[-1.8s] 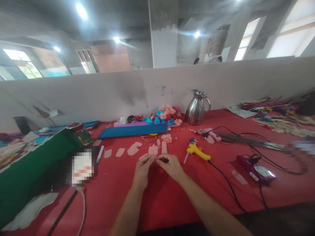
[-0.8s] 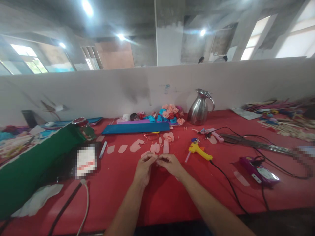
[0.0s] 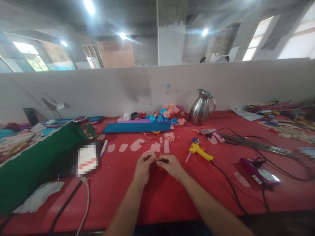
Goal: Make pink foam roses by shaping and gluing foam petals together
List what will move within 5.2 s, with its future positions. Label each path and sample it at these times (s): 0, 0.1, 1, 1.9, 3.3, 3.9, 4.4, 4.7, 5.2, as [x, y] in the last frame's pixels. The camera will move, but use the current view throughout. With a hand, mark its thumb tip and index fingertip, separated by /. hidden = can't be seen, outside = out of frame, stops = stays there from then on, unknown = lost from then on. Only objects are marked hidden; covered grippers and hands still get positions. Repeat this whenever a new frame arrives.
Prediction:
yellow hot glue gun: [199, 150] [199, 150] [199, 150] [199, 150] [199, 150] [199, 150] [199, 150] [196, 149] [187, 144]
small rolled pink foam bud: [157, 157] [156, 157] [158, 156] [160, 155] [160, 154] [160, 156] [157, 153] [153, 151] [153, 153]
left hand: [156, 156]/[154, 156] [157, 156]/[156, 155] [156, 156]/[155, 153] [163, 160]/[162, 160] [162, 160]/[161, 159] [162, 160]/[160, 158] [158, 155]/[157, 152] [155, 154]/[154, 152] [155, 155]/[153, 157]
right hand: [157, 162]/[156, 164] [157, 161]/[156, 164] [158, 158]/[158, 162] [161, 154]/[160, 156] [163, 156]/[161, 157] [163, 156]/[161, 158] [176, 148]/[173, 147] [199, 154]/[199, 148] [185, 150]/[184, 149]

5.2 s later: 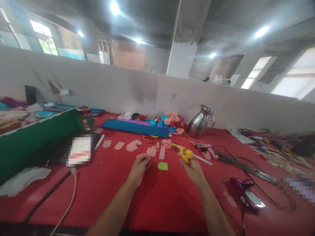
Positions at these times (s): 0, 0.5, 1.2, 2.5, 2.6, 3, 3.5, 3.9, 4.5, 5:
yellow hot glue gun: [185, 153] [169, 161] [169, 162] [194, 163] stops
small rolled pink foam bud: [150, 156] [150, 157] [150, 157] [152, 159] [153, 158] [153, 160] [152, 158] [154, 158] [155, 159] [155, 161]
left hand: [152, 159]/[149, 161] [153, 158]/[149, 160] [153, 159]/[149, 161] [153, 158]/[153, 156] [153, 158]/[153, 155] [153, 158]/[151, 157] [152, 159]/[151, 157] [152, 158]/[151, 157] [153, 159]/[152, 158] [154, 160]/[153, 159]
right hand: [181, 159]/[180, 159] [165, 166]/[162, 167] [165, 166]/[162, 164] [149, 163]/[146, 164] [152, 163]/[149, 167] [155, 167]/[153, 171] [155, 164]/[153, 169] [156, 162]/[155, 168] [156, 162]/[154, 167] [155, 163]/[156, 170]

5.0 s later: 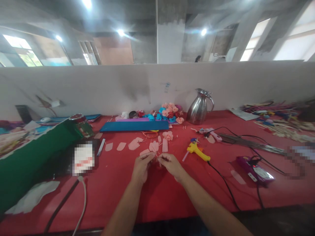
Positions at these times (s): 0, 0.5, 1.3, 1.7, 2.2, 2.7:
right hand: [157, 158]/[160, 164] [158, 161]/[157, 164] [159, 163]/[154, 159] [158, 164]/[153, 162] [157, 163]/[154, 162] [158, 159]/[156, 157]

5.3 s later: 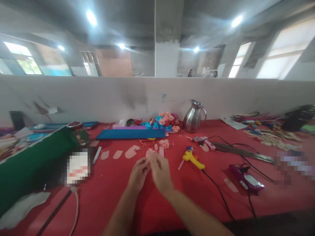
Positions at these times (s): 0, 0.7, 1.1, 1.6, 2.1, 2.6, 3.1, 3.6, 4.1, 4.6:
left hand: [150, 162]/[148, 161] [154, 164]/[153, 162] [155, 165]/[154, 167] [149, 161]/[148, 159] [148, 161]/[147, 160] [150, 162]/[149, 160] [142, 159]/[140, 158] [149, 161]/[147, 160] stops
right hand: [153, 156]/[150, 154] [156, 154]/[154, 160] [156, 155]/[155, 161] [151, 161]/[151, 161] [149, 166]/[148, 167] [149, 165]/[149, 166] [150, 167]/[150, 169] stops

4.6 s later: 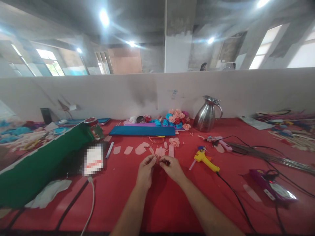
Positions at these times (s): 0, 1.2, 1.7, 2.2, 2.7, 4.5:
flat pink foam petal: hidden hidden hidden hidden [145, 172] [159, 145]
left hand: [157, 158]/[156, 156] [157, 158]/[156, 157] [158, 159]/[157, 157] [155, 157]/[153, 157] [139, 179]/[137, 179] unknown
right hand: [161, 164]/[158, 163] [161, 163]/[158, 163] [161, 161]/[158, 162] [162, 162]/[159, 162] [164, 158]/[162, 160] [163, 146]/[163, 149]

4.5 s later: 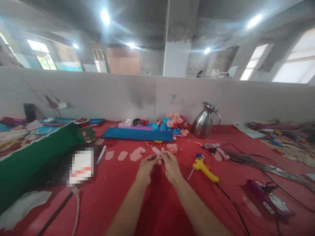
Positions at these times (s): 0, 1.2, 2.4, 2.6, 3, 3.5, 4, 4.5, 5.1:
yellow hot glue gun: [203, 168] [205, 163] [172, 185] [172, 185] [173, 183] [173, 182] [200, 165] [205, 169] [205, 169]
flat pink foam petal: [157, 151] [159, 178] [155, 184] [155, 184] [156, 184] [157, 183] [156, 180] [158, 151] [162, 155]
right hand: [161, 153]/[160, 156] [200, 170]/[198, 171] [169, 191]/[166, 192] [169, 192]/[166, 193] [170, 191]/[170, 196] [171, 188]/[168, 185] [210, 172]/[204, 164] [169, 159]/[166, 156] [166, 152]/[164, 154]

